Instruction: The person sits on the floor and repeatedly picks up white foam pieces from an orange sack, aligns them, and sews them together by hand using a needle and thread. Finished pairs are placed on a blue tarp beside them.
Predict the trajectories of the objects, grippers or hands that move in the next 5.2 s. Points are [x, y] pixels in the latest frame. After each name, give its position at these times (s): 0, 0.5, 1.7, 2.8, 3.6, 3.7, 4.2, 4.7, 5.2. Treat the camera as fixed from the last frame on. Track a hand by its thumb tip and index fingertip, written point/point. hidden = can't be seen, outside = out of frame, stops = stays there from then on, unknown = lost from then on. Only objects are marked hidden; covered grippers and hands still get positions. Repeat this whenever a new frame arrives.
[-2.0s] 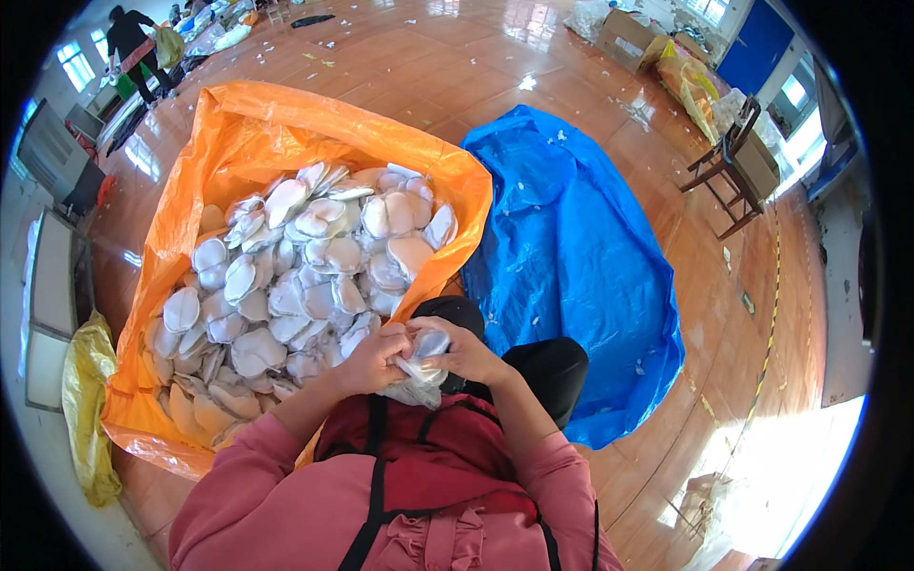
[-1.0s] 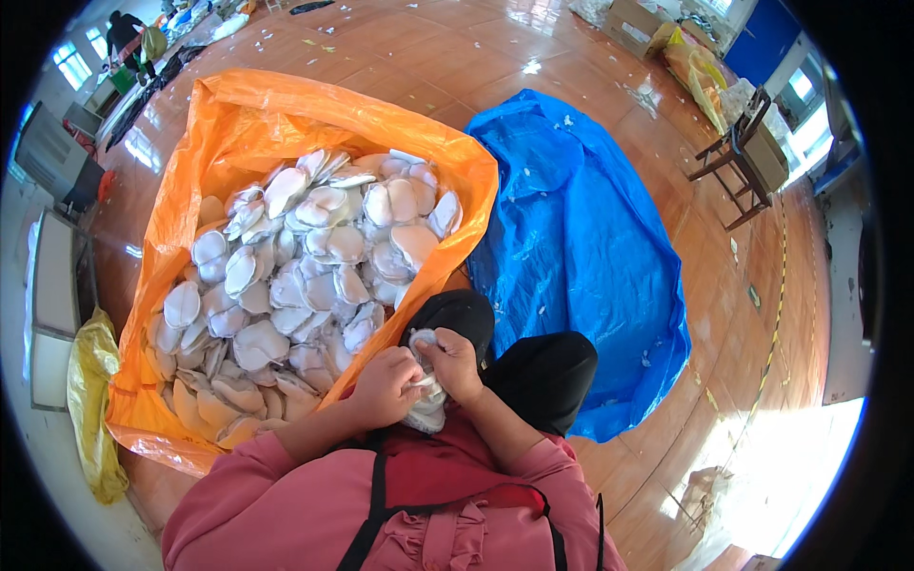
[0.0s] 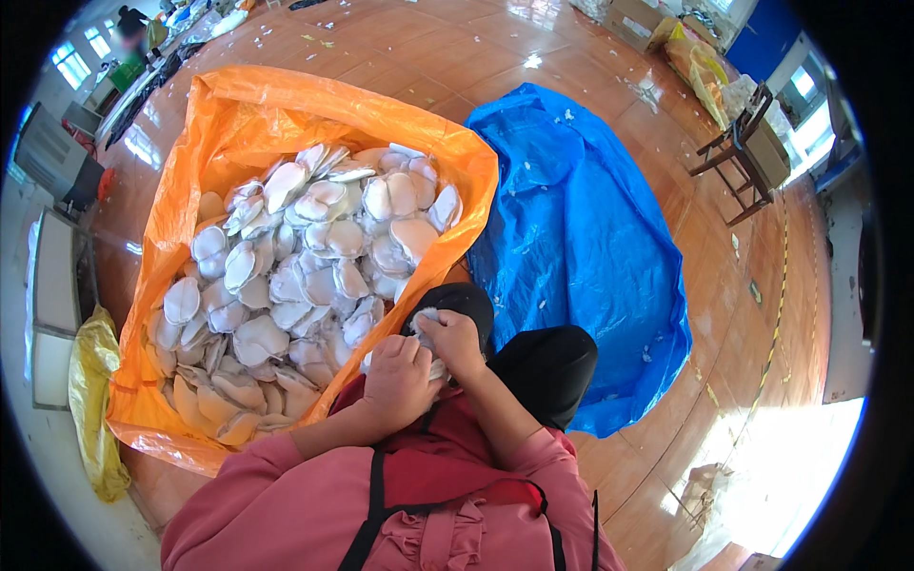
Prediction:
bundle of white foam pads: [424, 354] [422, 375] [407, 399] [418, 408] [413, 390] stops
left hand: [438, 376]/[429, 367] [422, 367]/[413, 359] [427, 386]/[426, 372] [424, 421]/[413, 388] [410, 399]/[396, 373] [411, 399]/[397, 373] [408, 386]/[398, 368] stops
right hand: [419, 317]/[426, 330] [424, 323]/[419, 311] [421, 347]/[427, 358] [422, 362]/[424, 376] [426, 398]/[428, 367] [426, 399]/[430, 369] [427, 387]/[437, 375] [425, 391]/[433, 385] [418, 385]/[426, 371]

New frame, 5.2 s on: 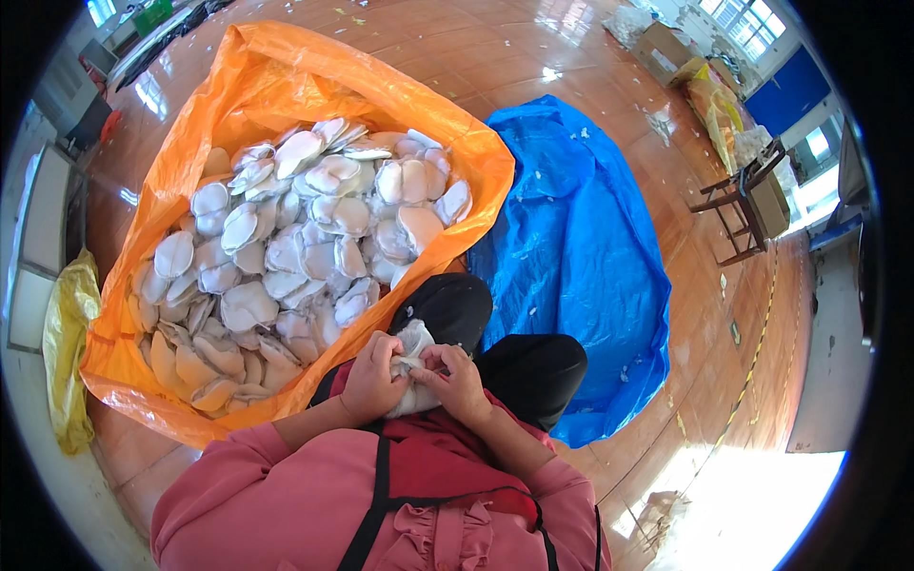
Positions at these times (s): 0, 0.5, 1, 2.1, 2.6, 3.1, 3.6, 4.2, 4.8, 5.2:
bundle of white foam pads: [411, 371] [409, 379] [411, 381] [430, 391] [433, 401] [442, 402] [424, 393] [434, 390] [430, 401] [435, 398]
left hand: [404, 372]/[399, 350] [398, 385]/[392, 364] [402, 388]/[394, 369] [426, 374]/[439, 344] [433, 395]/[453, 372] [455, 374]/[452, 367] [433, 347]/[427, 344] [454, 344]/[445, 342] [454, 357]/[441, 354] [459, 350]/[443, 348]
right hand: [415, 373]/[424, 360] [422, 385]/[433, 374] [421, 386]/[429, 377] [437, 394]/[445, 376] [444, 403]/[441, 379] [448, 402]/[445, 371] [425, 390]/[425, 366] [435, 385]/[442, 361] [436, 398]/[451, 386] [437, 387]/[452, 375]

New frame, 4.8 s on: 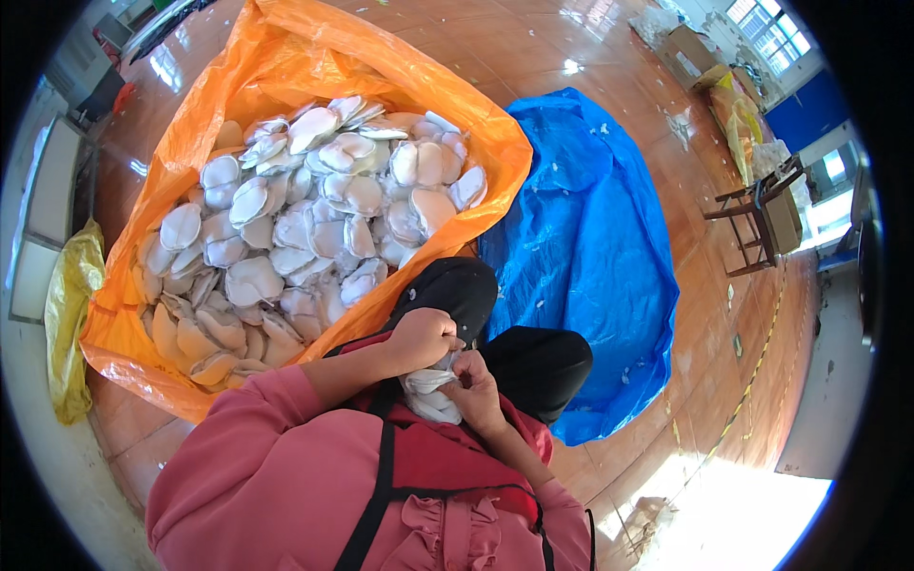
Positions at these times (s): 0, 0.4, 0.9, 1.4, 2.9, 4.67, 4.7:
bundle of white foam pads: [431, 388] [437, 386] [436, 386] [444, 375] [448, 314] [464, 340] [465, 339]
left hand: [459, 346]/[446, 341] [465, 338]/[448, 335] [464, 347]/[450, 339] [467, 335]/[452, 326] [458, 257]/[457, 262] [470, 329]/[462, 314] [472, 331]/[463, 317]
right hand: [438, 386]/[454, 375] [440, 375]/[455, 363] [440, 390]/[457, 377] [451, 370]/[472, 357] [442, 334]/[457, 343] [473, 325]/[475, 313] [474, 324]/[476, 311]

